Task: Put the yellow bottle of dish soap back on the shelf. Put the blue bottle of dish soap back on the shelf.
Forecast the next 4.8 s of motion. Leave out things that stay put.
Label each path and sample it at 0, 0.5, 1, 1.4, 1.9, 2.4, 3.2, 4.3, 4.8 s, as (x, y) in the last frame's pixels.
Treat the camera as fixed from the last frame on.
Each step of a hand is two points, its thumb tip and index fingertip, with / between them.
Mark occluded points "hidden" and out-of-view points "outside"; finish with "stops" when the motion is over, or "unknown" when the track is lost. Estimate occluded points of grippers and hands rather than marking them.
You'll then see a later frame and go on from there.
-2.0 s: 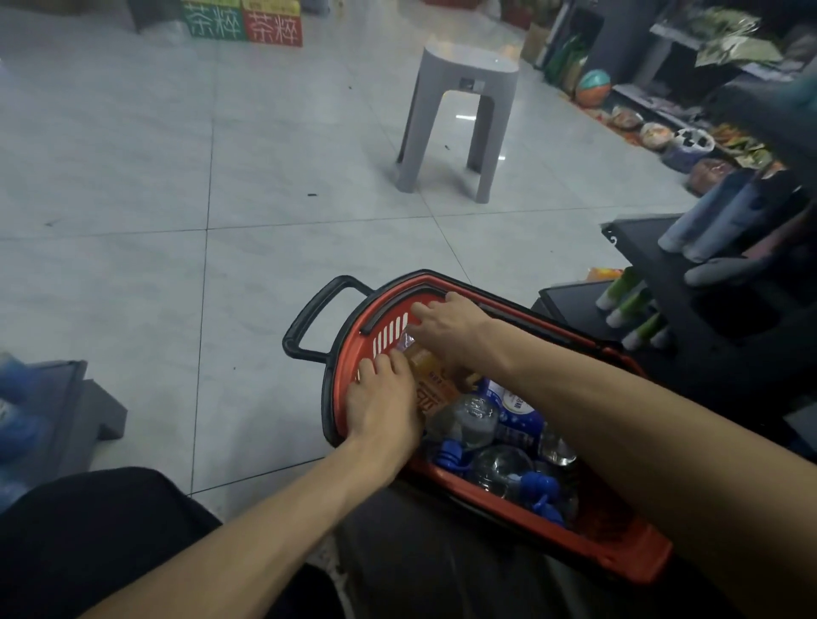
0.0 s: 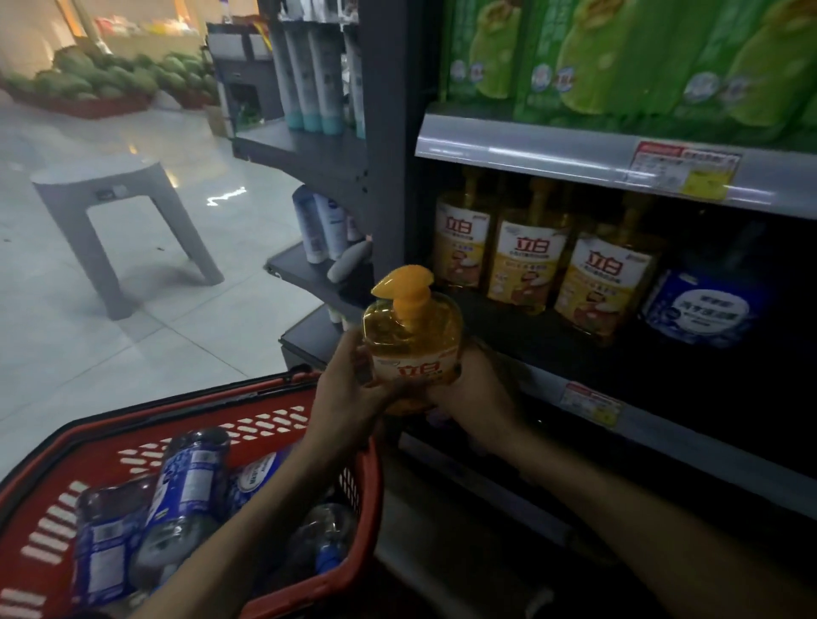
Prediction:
yellow dish soap pump bottle: (412, 347) (489, 276) (491, 262) (487, 263) stops
blue-label dish soap pump bottle: (183, 498) (183, 498) (183, 498) (183, 498) (183, 498) (183, 498) (183, 498) (183, 498) (272, 470)
red shopping basket: (192, 504) (192, 504) (192, 504) (192, 504) (192, 504) (192, 504) (206, 523) (271, 525) (270, 526)
left hand: (421, 379)/(392, 328) (489, 306)/(467, 256) (498, 283)/(483, 254) (486, 288)/(473, 258) (425, 365)/(410, 309) (296, 551)/(284, 491) outside/(296, 565) (326, 571)/(327, 534) (301, 517)/(256, 450)
right hand: (406, 390)/(419, 362) (474, 304)/(504, 281) (480, 287)/(510, 265) (481, 290)/(512, 263) (433, 355)/(471, 307) (358, 512)/(345, 453) (398, 601)/(392, 593) (388, 594)/(395, 583) (402, 588)/(381, 522)

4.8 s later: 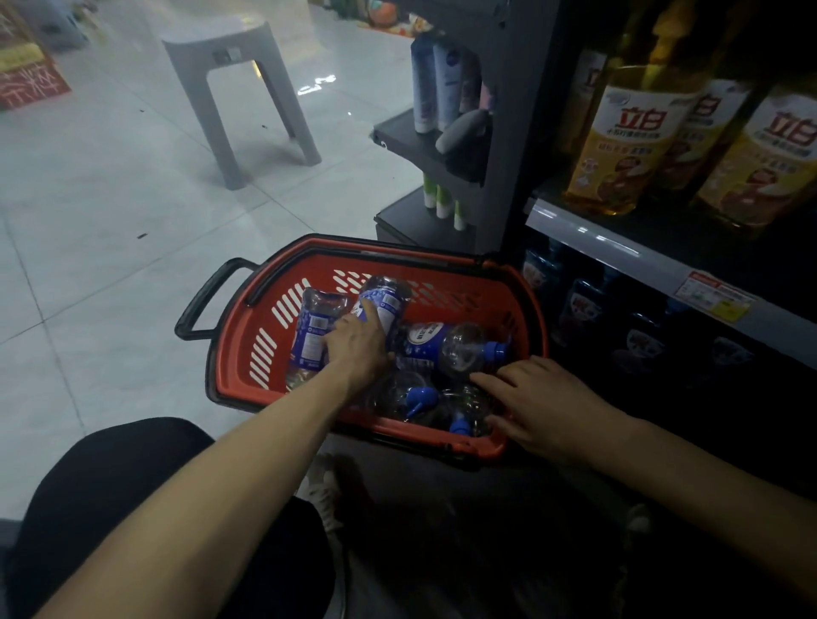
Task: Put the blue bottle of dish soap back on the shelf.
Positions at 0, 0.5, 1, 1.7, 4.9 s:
blue-label dish soap pump bottle: (373, 316) (364, 325) (389, 300) (452, 327) outside
left hand: (394, 358)/(361, 297) (386, 339)/(360, 317) (396, 312)/(390, 292) (434, 346)/(452, 283) outside
right hand: (485, 412)/(471, 364) (494, 404)/(477, 363) (470, 346)/(447, 275) (447, 359)/(457, 295) unknown

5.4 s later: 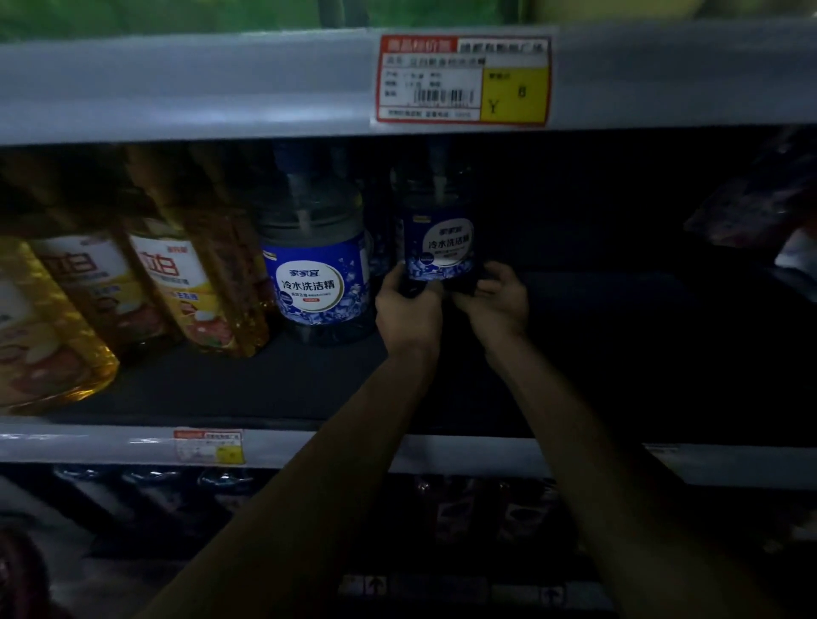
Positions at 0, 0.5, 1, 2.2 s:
left hand: (434, 279)/(404, 264) (427, 342)/(403, 288) (68, 591)/(63, 377) outside

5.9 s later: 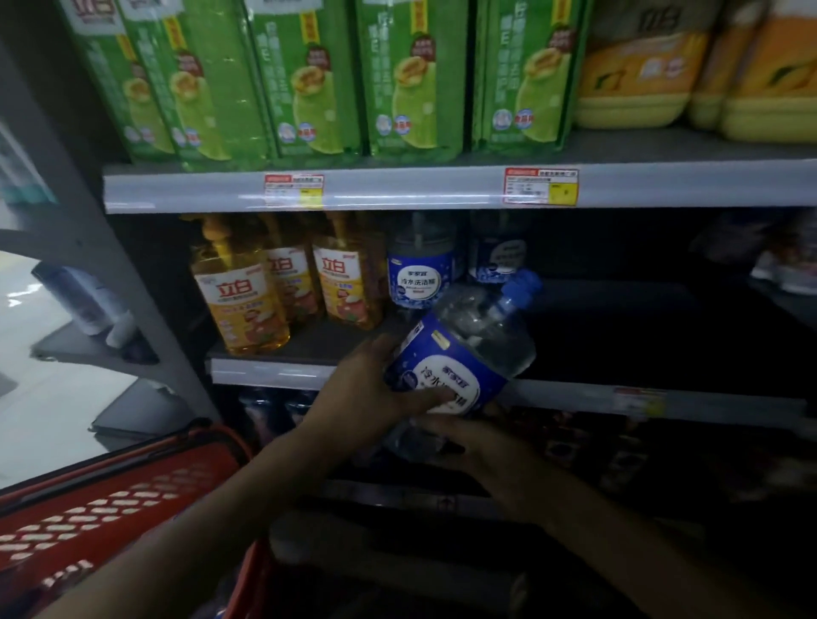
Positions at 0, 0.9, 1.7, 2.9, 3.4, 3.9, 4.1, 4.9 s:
blue-label dish soap pump bottle: (457, 364) (510, 284) (488, 263) (497, 273) stops
left hand: (448, 394)/(422, 338) (517, 321)/(478, 285) (508, 285)/(475, 267) (351, 428)/(338, 366) (164, 618)/(169, 554) outside outside outside
right hand: (421, 421)/(413, 401) (497, 333)/(525, 296) (485, 301)/(504, 277) (430, 434)/(438, 356) (298, 573)/(284, 490) (301, 585)/(228, 550) (294, 582)/(250, 574) (338, 595)/(300, 590)

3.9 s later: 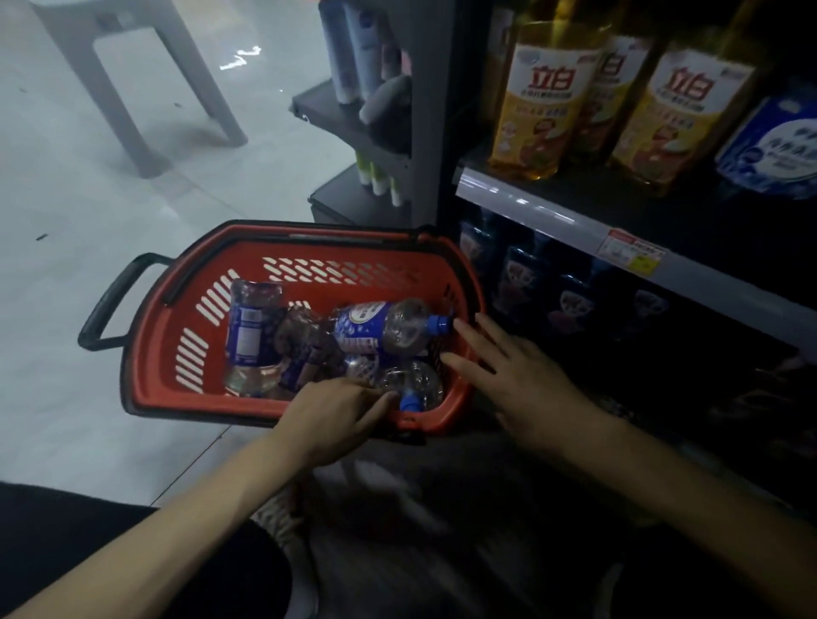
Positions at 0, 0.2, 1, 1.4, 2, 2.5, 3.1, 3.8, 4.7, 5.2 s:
blue-label dish soap pump bottle: (383, 327) (383, 327) (383, 327) (383, 327) (437, 350) (433, 348) (380, 354) (423, 281) (685, 333) outside
left hand: (400, 392)/(377, 408) (403, 393)/(374, 411) (447, 429)/(415, 444) (444, 405)/(444, 380) (454, 391)/(477, 327) (461, 388)/(486, 327) (398, 335)/(377, 309) (422, 263)/(402, 186) (680, 379)/(638, 292) outside/(789, 372)
right hand: (507, 417)/(454, 357) (497, 410)/(461, 384) (539, 443)/(506, 420) (550, 449)/(511, 418) (562, 486)/(529, 430) (559, 488)/(528, 441) (542, 453)/(509, 418) (456, 343)/(449, 263) (647, 382)/(629, 351) unknown

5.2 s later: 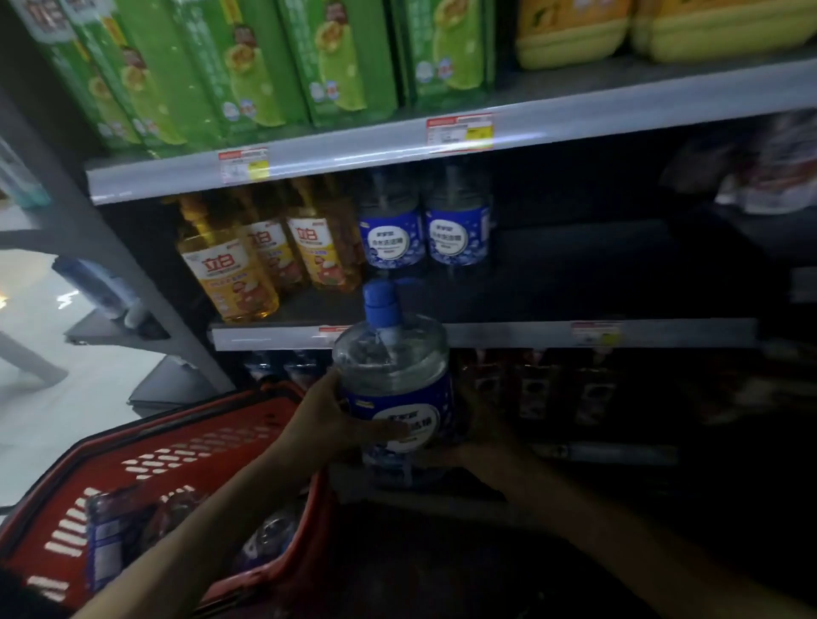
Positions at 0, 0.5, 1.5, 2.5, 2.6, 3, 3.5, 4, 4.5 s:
blue-label dish soap pump bottle: (397, 396) (492, 308) (574, 234) (531, 198) stops
left hand: (404, 440)/(386, 378) (473, 348)/(487, 263) (559, 265)/(533, 238) (542, 212)/(518, 215) (540, 213)/(519, 215) (542, 235)/(515, 217) (527, 264)/(514, 239) (429, 333)/(408, 263) (307, 349)/(278, 262)

